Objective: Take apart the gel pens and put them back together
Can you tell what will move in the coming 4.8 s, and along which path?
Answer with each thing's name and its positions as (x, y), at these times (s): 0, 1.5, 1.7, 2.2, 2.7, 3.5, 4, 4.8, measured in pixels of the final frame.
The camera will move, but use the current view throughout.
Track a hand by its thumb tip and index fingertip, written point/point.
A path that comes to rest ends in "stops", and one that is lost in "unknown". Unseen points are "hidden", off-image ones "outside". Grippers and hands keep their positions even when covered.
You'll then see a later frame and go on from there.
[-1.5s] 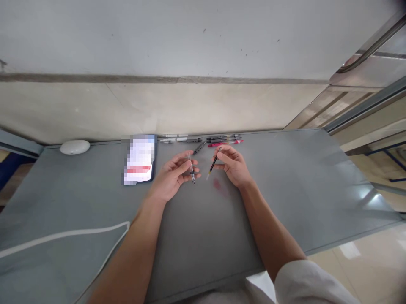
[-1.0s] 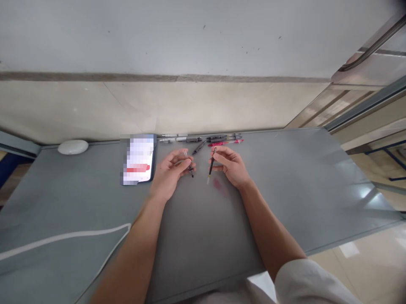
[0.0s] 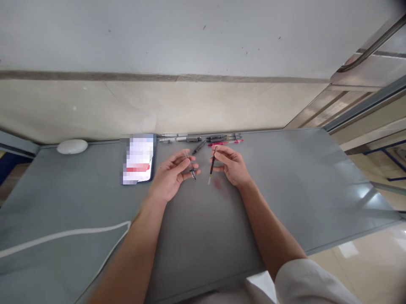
clear pen barrel with black clicker: (192, 169) (192, 172) (190, 174) (193, 170) (190, 168) (181, 164) (179, 165) (188, 170)
black gel ink refill: (213, 165) (207, 147) (210, 146) (201, 153) (197, 155) (180, 148) (176, 148) (195, 153)
dark gray pen grip section: (199, 148) (199, 148) (199, 148) (199, 148) (199, 148) (195, 150) (197, 142) (214, 152)
left hand: (191, 161)/(190, 153) (196, 166)/(200, 159) (197, 168)/(201, 161) (198, 168)/(200, 169) (195, 166)/(198, 164) (182, 158)/(185, 153) (179, 157)/(180, 149) (195, 161)/(198, 152)
right hand: (217, 154)/(214, 150) (218, 138)/(220, 134) (223, 135)/(224, 131) (206, 146)/(207, 145) (202, 147)/(204, 144) (200, 149)/(193, 153) (196, 147)/(191, 140) (218, 148)/(221, 143)

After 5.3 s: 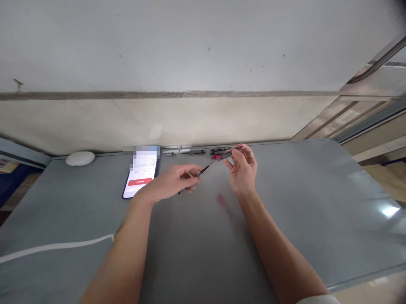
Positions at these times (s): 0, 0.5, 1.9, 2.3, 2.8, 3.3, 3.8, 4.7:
clear pen barrel with black clicker: (188, 184) (188, 184) (200, 185) (203, 189) (200, 186) (203, 192) (202, 190) (204, 195)
dark gray pen grip section: (225, 155) (224, 155) (217, 166) (219, 170) (216, 167) (216, 173) (214, 170) (216, 173)
left hand: (201, 180)/(206, 173) (201, 181)/(207, 174) (210, 178)/(210, 189) (213, 184)/(212, 195) (210, 181)/(209, 188) (212, 189)/(212, 191) (208, 186)/(212, 185) (209, 189)/(215, 192)
right hand: (234, 151)/(238, 149) (231, 151)/(236, 149) (222, 159)/(226, 157) (223, 163)/(227, 160) (223, 159)/(225, 156) (217, 166)/(222, 163) stops

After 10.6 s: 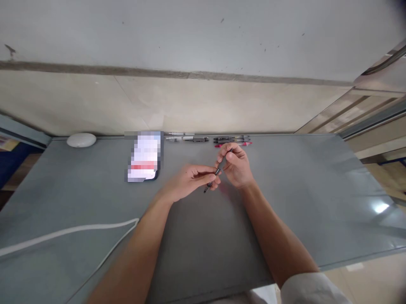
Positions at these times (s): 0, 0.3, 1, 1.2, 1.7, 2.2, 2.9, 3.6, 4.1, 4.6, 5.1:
clear pen barrel with black clicker: (211, 182) (212, 176) (221, 160) (218, 158) (241, 153) (240, 159) (238, 156) (234, 156) stops
dark gray pen grip section: (224, 161) (222, 157) (185, 147) (187, 156) (221, 167) (218, 162) (217, 158) (213, 159) stops
left hand: (217, 176)/(221, 182) (216, 174)/(219, 173) (205, 154)/(203, 156) (206, 159)/(204, 161) (199, 160)/(200, 153) (207, 172)/(204, 155) stops
right hand: (226, 154)/(228, 152) (224, 152)/(225, 149) (219, 166)/(215, 157) (225, 162)/(222, 154) (252, 145)/(244, 143) (261, 154)/(249, 162) (254, 152)/(249, 157) (250, 152)/(246, 159) (255, 150)/(247, 157) (250, 149)/(245, 157) (249, 151)/(245, 160)

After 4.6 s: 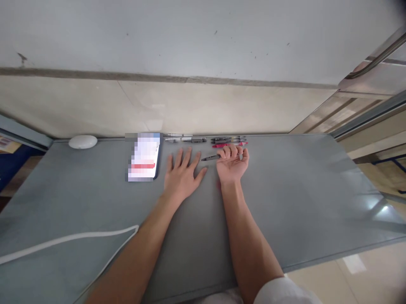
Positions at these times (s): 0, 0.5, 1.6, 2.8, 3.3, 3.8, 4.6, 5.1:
clear pen barrel with black clicker: (230, 155) (231, 155) (229, 157) (233, 148) (233, 147) (237, 147) stops
dark gray pen grip section: (211, 158) (211, 157) (209, 162) (218, 150) stops
left hand: (205, 170)/(200, 153) (205, 170)/(200, 153) (201, 167)/(205, 162) (203, 170)/(198, 156) (202, 169)/(198, 156) (203, 170)/(199, 156) (196, 169)/(195, 155) (188, 145)/(193, 141)
right hand: (245, 148)/(240, 156) (244, 149)/(241, 159) (247, 148)/(239, 152) (230, 150)/(222, 148) (231, 149)/(223, 148) (224, 157)/(217, 154) (207, 180)/(202, 166) (207, 164)/(200, 156)

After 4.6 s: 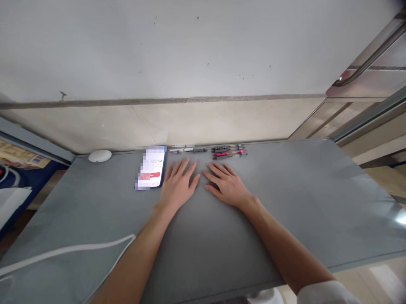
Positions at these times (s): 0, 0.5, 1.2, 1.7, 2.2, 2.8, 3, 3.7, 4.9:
clear gel pen with gray grip: (189, 150) (191, 150) (193, 154) (204, 175) (207, 173) (204, 172) (205, 173) (204, 175) (206, 176)
left hand: (198, 176)/(197, 163) (190, 155)/(195, 151) (193, 154)/(197, 152) (205, 172)/(208, 172) (206, 177)/(209, 178) (204, 176)/(205, 178) (204, 177)/(205, 176) (204, 177)/(207, 185) (204, 181)/(208, 183)
right hand: (208, 187)/(203, 173) (208, 172)/(200, 164) (207, 165)/(200, 158) (216, 161)/(216, 157) (215, 156)/(218, 154) (210, 159)/(215, 157) (210, 160)/(216, 158) (210, 158)/(213, 157) (211, 159)/(212, 154)

